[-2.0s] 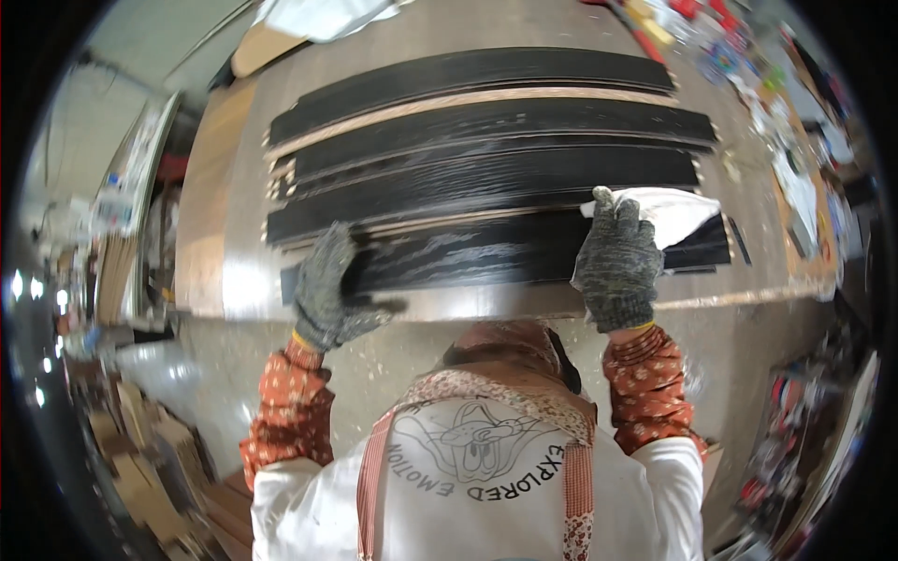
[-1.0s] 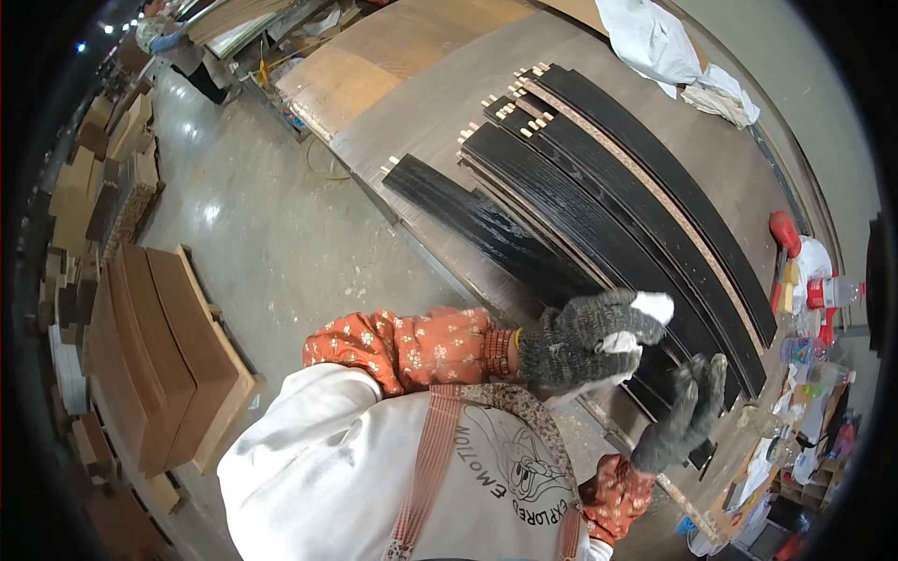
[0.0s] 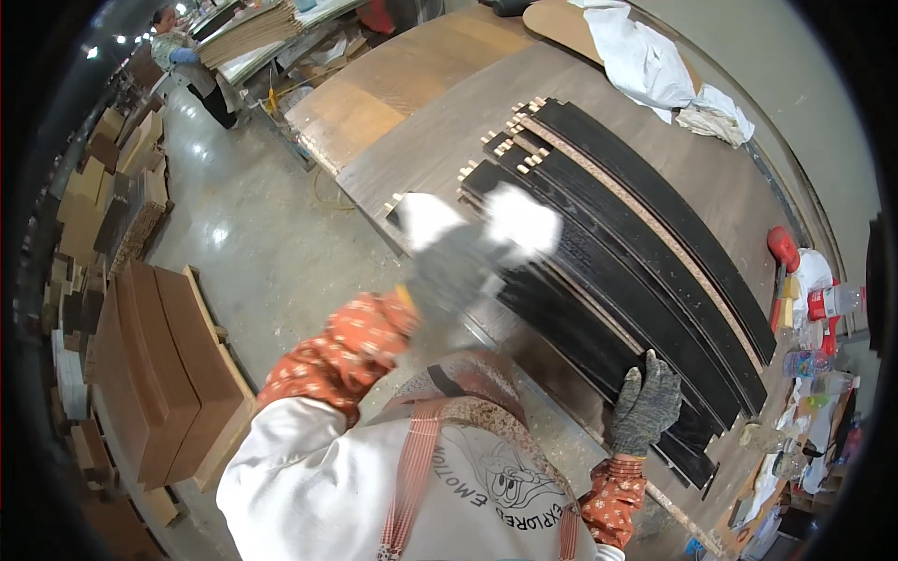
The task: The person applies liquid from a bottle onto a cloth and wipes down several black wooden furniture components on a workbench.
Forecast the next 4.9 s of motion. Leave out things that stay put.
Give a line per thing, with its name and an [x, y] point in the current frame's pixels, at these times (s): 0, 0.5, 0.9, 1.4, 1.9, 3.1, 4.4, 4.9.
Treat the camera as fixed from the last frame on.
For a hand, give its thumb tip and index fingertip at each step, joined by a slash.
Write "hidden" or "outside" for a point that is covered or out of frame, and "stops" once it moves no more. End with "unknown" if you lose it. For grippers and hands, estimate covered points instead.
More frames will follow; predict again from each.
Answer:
white wiping cloth: [491, 224] [286, 143] [517, 34] [433, 142] [356, 156] hidden hidden hidden
black wooden slat with dowels: [558, 314] [545, 311] [538, 334] [522, 332] [537, 327] [707, 196] [694, 179] [694, 179]
left hand: [493, 261]/[512, 236] [283, 144]/[281, 124] [522, 6]/[517, 11] [415, 169]/[435, 150] [341, 141]/[366, 127] [660, 157]/[644, 127] [523, 79]/[509, 68] [571, 112]/[564, 104]
right hand: [633, 372]/[652, 352] [626, 369]/[649, 352] [639, 393]/[657, 375] [642, 400]/[657, 379] [614, 393]/[649, 367] [756, 262]/[766, 213] [757, 295]/[766, 316] [738, 259]/[738, 268]

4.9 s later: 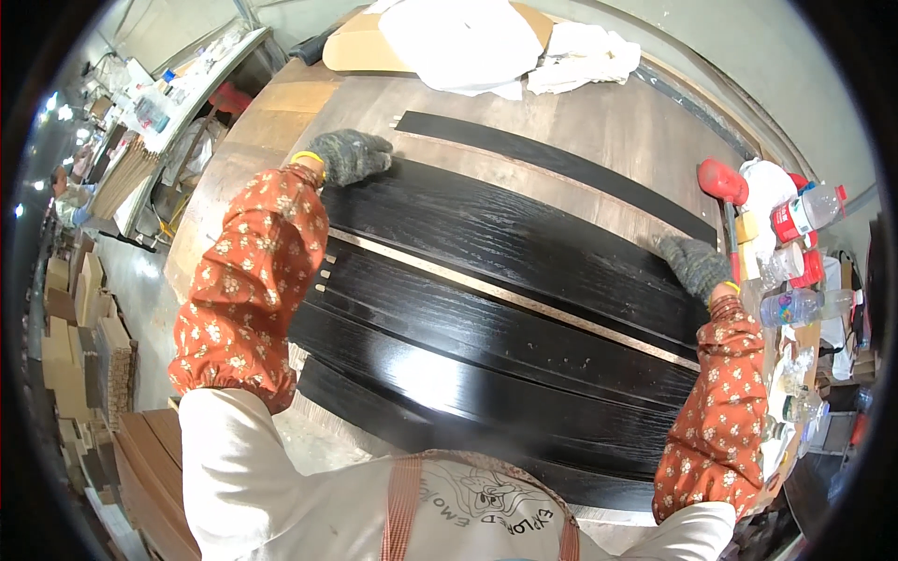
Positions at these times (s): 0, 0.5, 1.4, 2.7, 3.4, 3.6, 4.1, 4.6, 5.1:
black wooden slat with dowels: [568, 163] [568, 163] [564, 168] [543, 160] [560, 167] [578, 174] [578, 155] stops
left hand: [385, 159]/[382, 147] [443, 142]/[439, 124] [500, 145]/[474, 149] [402, 124]/[385, 138] [475, 125]/[480, 98] [509, 157]/[513, 130] [331, 135]/[346, 124] [411, 198]/[427, 179] [236, 309]/[241, 293]
right hand: [662, 241]/[669, 244] [645, 243]/[655, 234] [591, 213]/[612, 175] [593, 215]/[612, 175] [583, 209]/[608, 173] [593, 202]/[621, 173] [722, 245]/[730, 262] [695, 297]/[702, 279] [671, 475]/[694, 466]

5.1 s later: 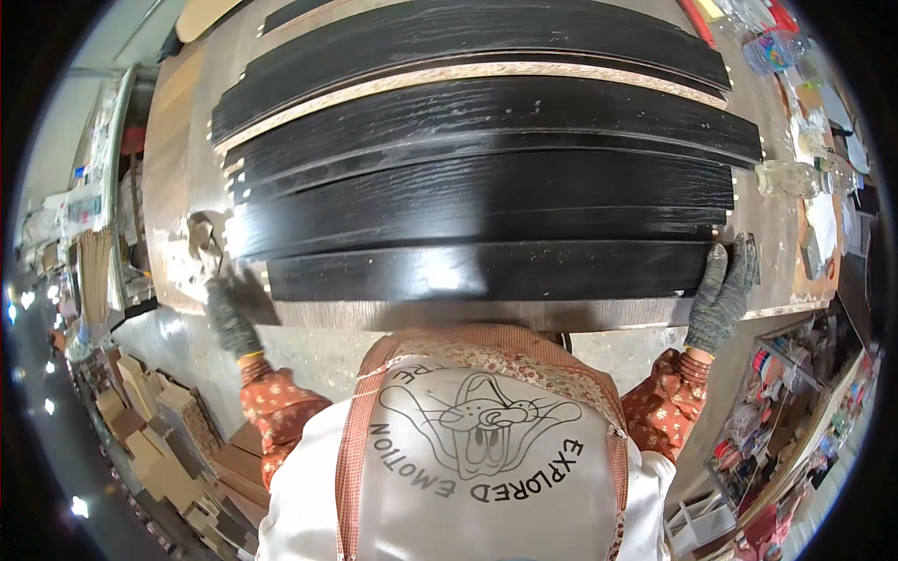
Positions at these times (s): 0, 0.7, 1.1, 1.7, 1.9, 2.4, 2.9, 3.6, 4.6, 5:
white wiping cloth: [205, 244] [205, 244] [210, 230] [542, 270] [356, 274] [382, 297] [417, 261] [790, 252] [790, 261] [790, 261]
black wooden slat with dowels: [488, 271] [472, 249] [470, 253] [451, 236] [465, 246] [479, 292] [528, 268] [543, 247] [535, 257] [541, 256]
small dark scraper blade: hidden hidden [753, 257] [753, 257] [753, 257] [753, 257] [753, 257] [753, 257] [721, 301] [726, 275]
left hand: [216, 284]/[215, 269] [237, 280]/[238, 266] [205, 231]/[192, 229] [600, 294]/[602, 269] [378, 272]/[375, 257] [356, 300]/[337, 270] [437, 301]/[407, 242] [416, 300]/[405, 239] [399, 304]/[397, 248] [413, 322]/[392, 248]
right hand: [722, 250]/[744, 237] [725, 238]/[750, 231] [694, 233]/[708, 217] [678, 232]/[688, 212] [671, 234]/[680, 214] [612, 302]/[670, 250] [473, 267]/[454, 254] [800, 231]/[818, 204] [725, 310]/[723, 292] [721, 277]/[722, 254]

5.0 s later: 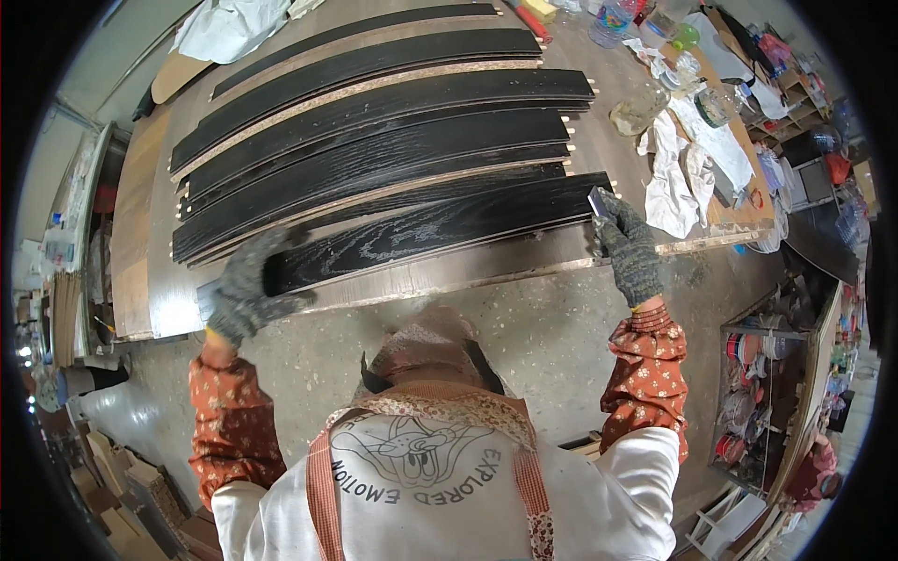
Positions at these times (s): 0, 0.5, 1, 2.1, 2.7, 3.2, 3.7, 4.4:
black wooden slat with dowels: [410, 233] [374, 245] [356, 249] [318, 260] [321, 262] [334, 259] [342, 254] [324, 255]
small dark scraper blade: [598, 205] [593, 182] hidden hidden hidden hidden hidden hidden
left hand: [306, 302]/[285, 232] [203, 309]/[192, 288] [211, 305]/[205, 289] [215, 309]/[221, 299] [217, 312]/[221, 301] [215, 309]/[219, 298] [208, 316]/[213, 304] [212, 304]/[217, 293]
right hand: [601, 215]/[597, 197] [602, 190]/[607, 174] [282, 282]/[285, 271] [317, 256]/[321, 237] [445, 219]/[468, 209] [360, 232]/[379, 208] [586, 188]/[598, 175] [244, 288]/[241, 275]

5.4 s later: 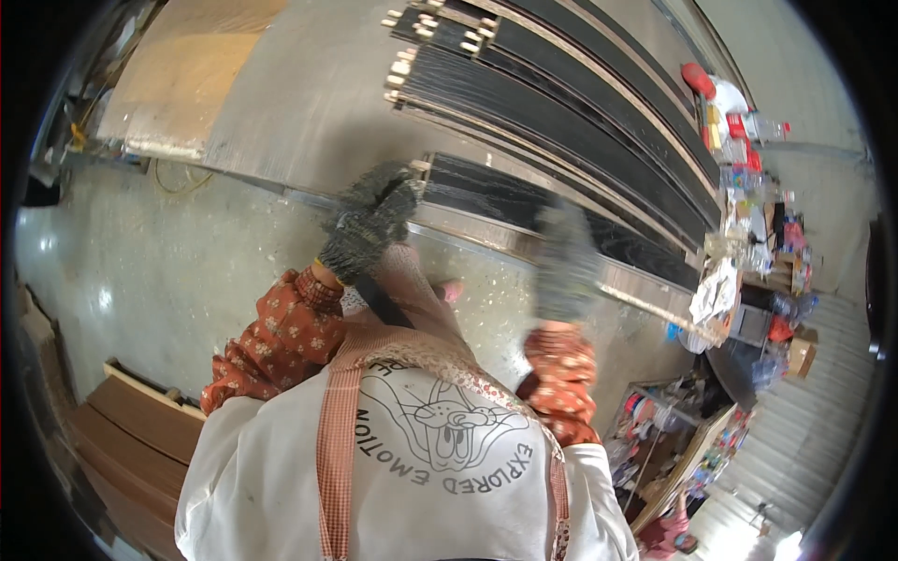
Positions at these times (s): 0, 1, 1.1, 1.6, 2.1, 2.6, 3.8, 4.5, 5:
white wiping cloth: [716, 292] [716, 292] [716, 292] [716, 292] [707, 285] [710, 225] [606, 301] [519, 167] [429, 144]
black wooden slat with dowels: [575, 227] [538, 221] [535, 221] [523, 226] [520, 195] stops
clear plastic bottle with white cap: [725, 245] [725, 245] [725, 245] [725, 245] [725, 245] [725, 245] [636, 268] [680, 219] [655, 202]
left hand: [406, 195]/[410, 179] [371, 180]/[371, 168] [366, 176]/[364, 163] [312, 174]/[314, 161] [231, 171]/[236, 160] [682, 188]/[666, 128] [599, 271]/[597, 248] [522, 204]/[519, 171] [469, 171]/[468, 136]
right hand: [539, 215]/[550, 200] [670, 256]/[669, 250] [664, 255]/[667, 250] [669, 263]/[670, 254] [716, 280]/[735, 286] [715, 279]/[730, 269] [624, 294]/[636, 233] [661, 223]/[688, 179] [627, 203]/[664, 174]

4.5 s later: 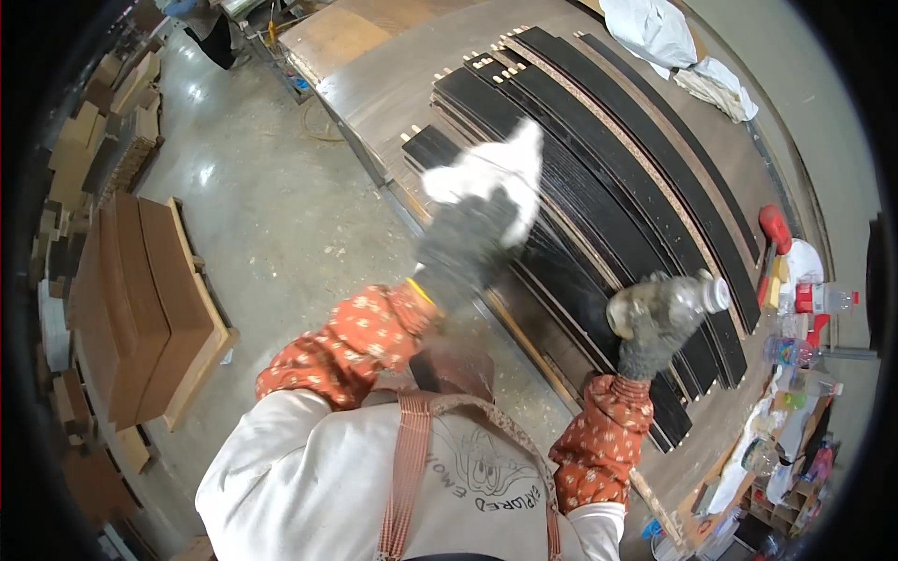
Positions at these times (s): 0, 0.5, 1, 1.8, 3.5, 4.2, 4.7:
white wiping cloth: [491, 175] [423, 125] [536, 225] [620, 313] [386, 137] [663, 420] [685, 391]
black wooden slat with dowels: [550, 273] [550, 273] [550, 273] [550, 273] [539, 251] [553, 266] [535, 302]
clear plastic bottle with white cap: [662, 304] [648, 294] [686, 380] [719, 437] [716, 446] stops
left hand: [496, 226]/[502, 192] [461, 175]/[474, 150] [533, 269]/[545, 239] [588, 344]/[616, 311] [387, 123]/[388, 111] [490, 227]/[516, 174] [463, 251]/[495, 197]
right hand: [634, 299]/[694, 272] [618, 287]/[674, 272] [657, 366]/[688, 354] [705, 423]/[727, 422] [669, 396]/[681, 380] [637, 406]/[650, 397] [668, 404]/[686, 395]

